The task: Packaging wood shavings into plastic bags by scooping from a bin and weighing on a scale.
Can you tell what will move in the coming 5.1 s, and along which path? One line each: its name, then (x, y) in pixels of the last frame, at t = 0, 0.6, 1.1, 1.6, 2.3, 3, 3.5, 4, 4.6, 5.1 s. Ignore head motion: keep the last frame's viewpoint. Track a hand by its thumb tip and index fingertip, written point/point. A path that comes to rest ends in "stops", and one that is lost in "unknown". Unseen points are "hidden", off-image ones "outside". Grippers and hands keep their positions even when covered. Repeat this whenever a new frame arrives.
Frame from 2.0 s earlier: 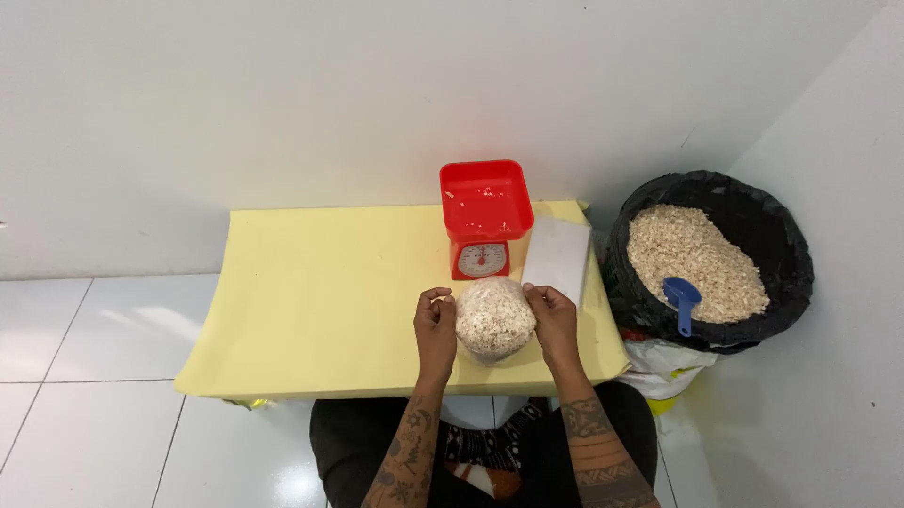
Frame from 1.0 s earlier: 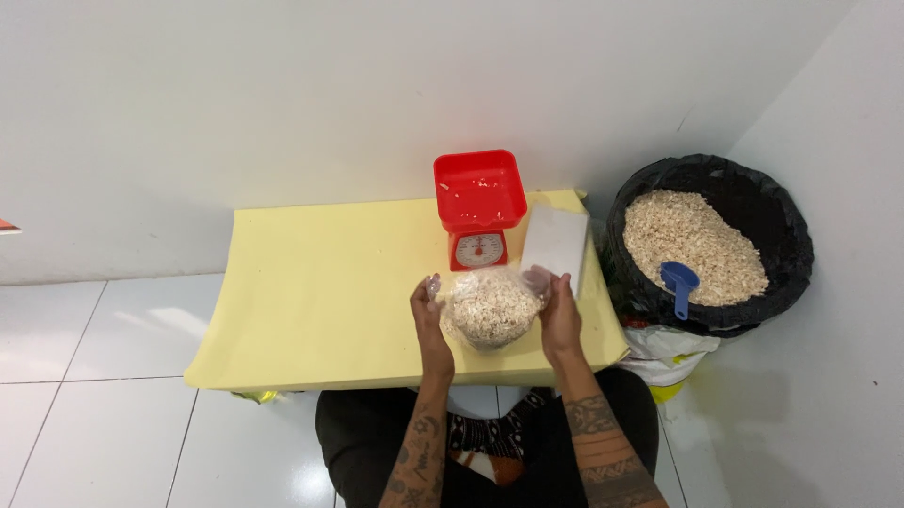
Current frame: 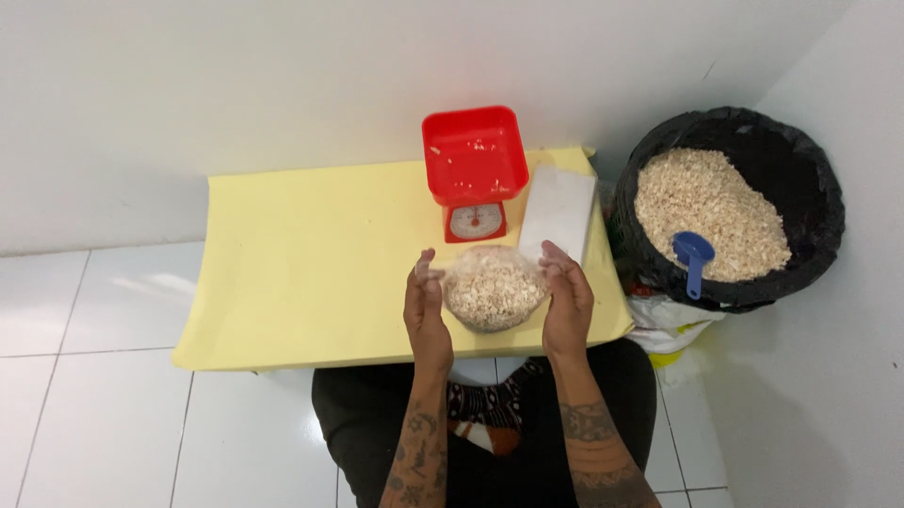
clear plastic bag of wood shavings: (494, 289) (497, 307) (497, 237) (472, 117) (472, 125) stops
left hand: (432, 282)/(445, 270) (425, 318)/(437, 294) (438, 273)/(438, 237) (416, 130)/(430, 106) (436, 153)/(429, 139) (451, 279)/(469, 308) (448, 293)/(462, 326) (451, 292)/(465, 323) (451, 293)/(466, 323) (405, 230)/(419, 234)
right hand: (558, 269)/(542, 257) (574, 302)/(553, 286) (536, 283)/(537, 258) (494, 172)/(503, 155) (503, 183)/(510, 163) (519, 277)/(509, 308) (496, 293)/(501, 327) (499, 292)/(499, 328) (497, 294)/(498, 327) (541, 224)/(532, 234)

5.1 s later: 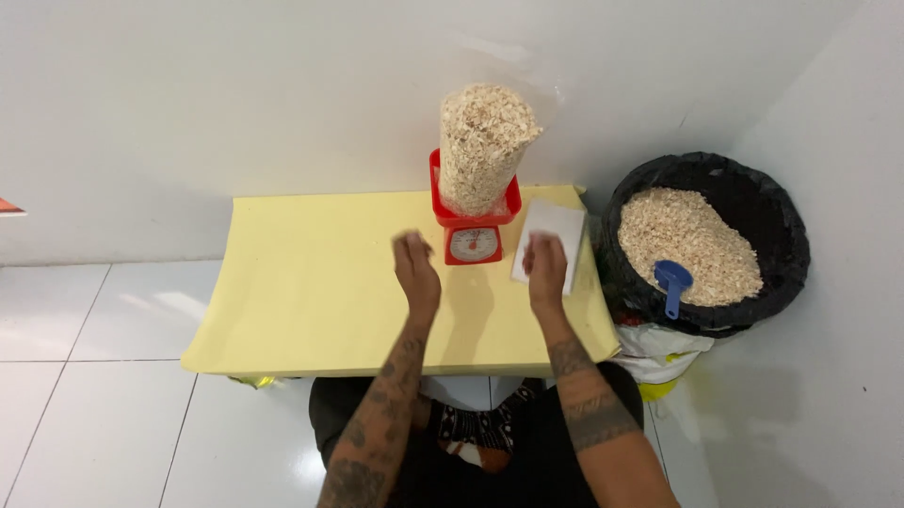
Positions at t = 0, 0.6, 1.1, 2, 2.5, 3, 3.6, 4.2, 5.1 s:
clear plastic bag of wood shavings: (482, 147) (479, 134) (496, 100) (478, 295) (495, 286) (490, 287) (486, 291) (477, 274) (469, 270)
left hand: (411, 232)/(424, 238) (465, 136)/(446, 146) (463, 135)/(444, 108) (465, 324)/(439, 313) (467, 285)/(461, 250) (472, 298)/(487, 289) (451, 319)/(420, 289) (461, 310)/(444, 300) (520, 357)/(521, 354)
right hand: (539, 236)/(530, 245) (498, 135)/(510, 149) (528, 128)/(531, 125) (497, 313)/(512, 290) (505, 310)/(518, 287) (520, 235)/(537, 213) (610, 248)/(582, 238) (507, 301)/(510, 290) (637, 346)/(641, 338)

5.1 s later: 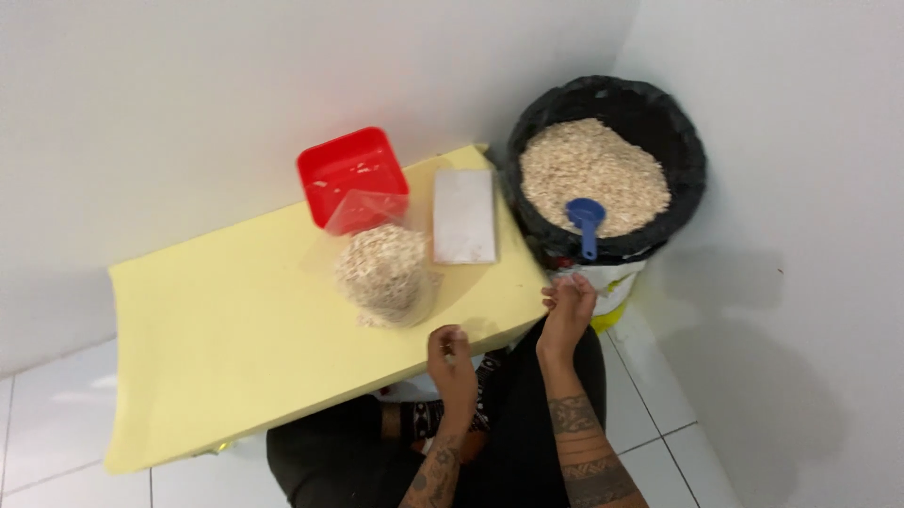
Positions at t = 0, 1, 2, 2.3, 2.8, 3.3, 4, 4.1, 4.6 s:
blue plastic scoop: (586, 220) (620, 235) (584, 231) (592, 241) (606, 236) (587, 265) (585, 223) (581, 221) (526, 181)
black-lined bin of wood shavings: (605, 171) (599, 191) (599, 218) (599, 218) (598, 220) (592, 212) (577, 183) stops
left hand: (460, 334)/(461, 329) (541, 258)/(540, 261) (531, 289)/(529, 289) (531, 288)/(529, 288) (531, 290)/(527, 290) (532, 280)/(526, 282) (503, 304)/(494, 276) (472, 307)/(462, 282) (359, 284)/(344, 248)
right hand: (569, 285)/(572, 275) (620, 285)/(626, 285) (581, 262)/(588, 243) (600, 261)/(598, 249) (622, 269)/(618, 255) (601, 305)/(591, 292) (607, 258)/(601, 246) (610, 256)/(603, 243) (582, 199)/(572, 197)

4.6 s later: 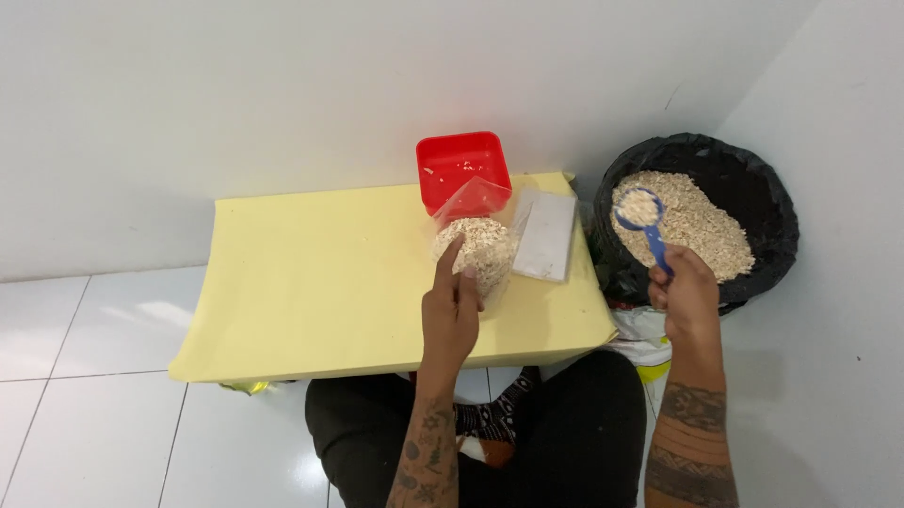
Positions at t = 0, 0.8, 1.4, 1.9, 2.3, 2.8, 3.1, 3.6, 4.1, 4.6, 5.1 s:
clear plastic bag of wood shavings: (477, 258) (477, 257) (473, 261) (479, 262) (479, 262) (479, 262) (479, 262) (461, 268) (466, 273) (473, 279) (460, 287)
blue plastic scoop: (644, 219) (488, 218) (479, 222) (579, 206) (675, 271) (664, 275) stops
left hand: (466, 273)/(459, 238) (466, 270)/(479, 267) (462, 275)/(465, 254) (473, 297)/(466, 282) (524, 309)/(523, 297) (456, 347)/(452, 343) (414, 284)/(400, 266) (425, 262)/(423, 258) (467, 291)/(423, 244) (431, 261)/(437, 262) (408, 254)/(421, 266)
right hand: (673, 252)/(664, 247) (536, 245)/(524, 224) (526, 253)/(509, 228) (596, 253)/(589, 232) (649, 305)/(653, 299) (559, 381)/(555, 376) (526, 288)/(528, 274) (509, 250)/(506, 241) (520, 254)/(511, 257) (536, 239)/(528, 252) (502, 244)/(491, 257)

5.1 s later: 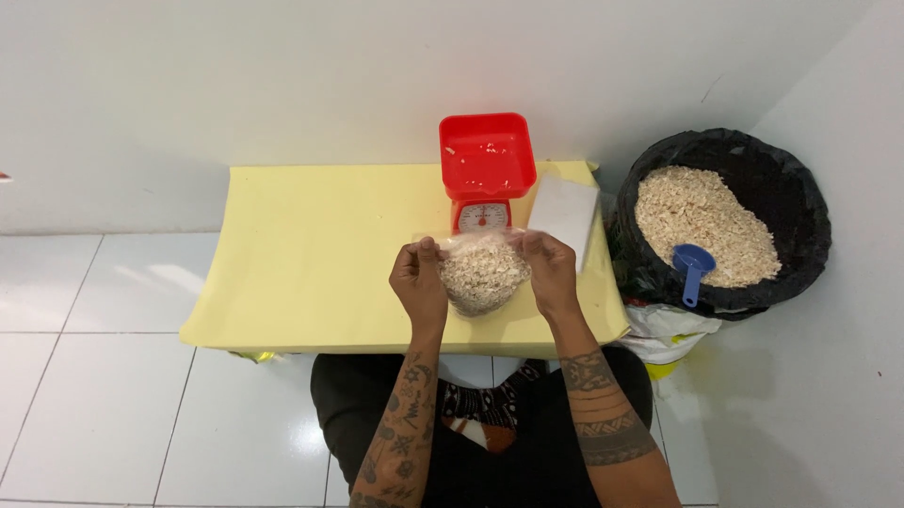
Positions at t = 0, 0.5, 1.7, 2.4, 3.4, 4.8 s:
clear plastic bag of wood shavings: (483, 274) (488, 281) (491, 288) (490, 290) (504, 102) (486, 120)
left hand: (426, 237)/(439, 250) (432, 248)/(433, 254) (438, 261)/(430, 259) (428, 269)/(425, 269) (439, 122)/(445, 102) (408, 154)/(408, 142)
right hand: (524, 232)/(512, 244) (549, 236)/(527, 251) (556, 241)/(547, 237) (556, 250)/(544, 253) (547, 146)/(542, 122) (560, 156)/(554, 144)

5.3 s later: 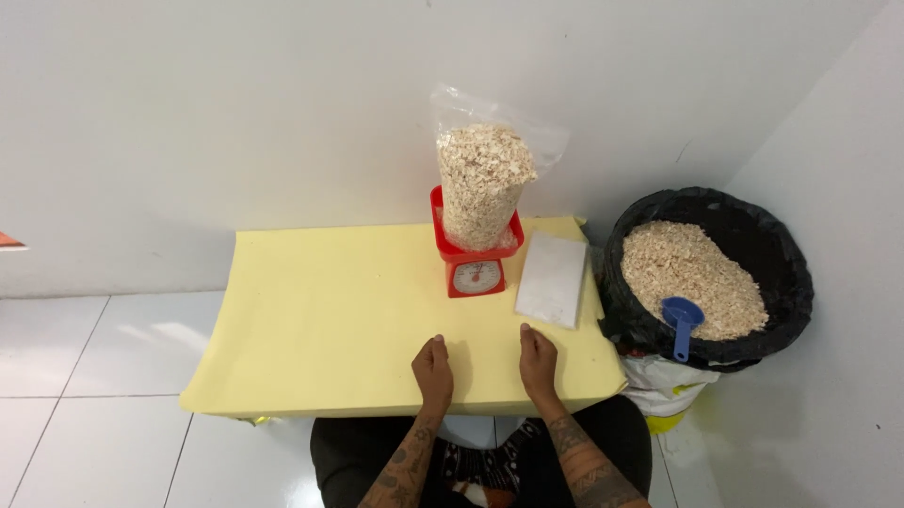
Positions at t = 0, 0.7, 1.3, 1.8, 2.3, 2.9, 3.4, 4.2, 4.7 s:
clear plastic bag of wood shavings: (482, 183) (482, 183) (482, 183) (482, 183) (482, 183) (482, 183) (478, 189) (503, 166) (510, 296)
left hand: (435, 335)/(445, 362) (450, 343)/(453, 373) (449, 344)/(453, 373) (452, 343)/(455, 369) (454, 345)/(456, 367) (427, 271)/(424, 281) (439, 186)/(413, 211) (453, 173)/(453, 191) (470, 328)/(459, 315)
right hand: (527, 324)/(523, 355) (517, 333)/(518, 369) (515, 336)/(517, 370) (513, 336)/(514, 370) (511, 334)/(515, 368) (543, 269)/(534, 283) (518, 198)/(508, 208) (546, 184)/(534, 184) (546, 312)/(538, 296)

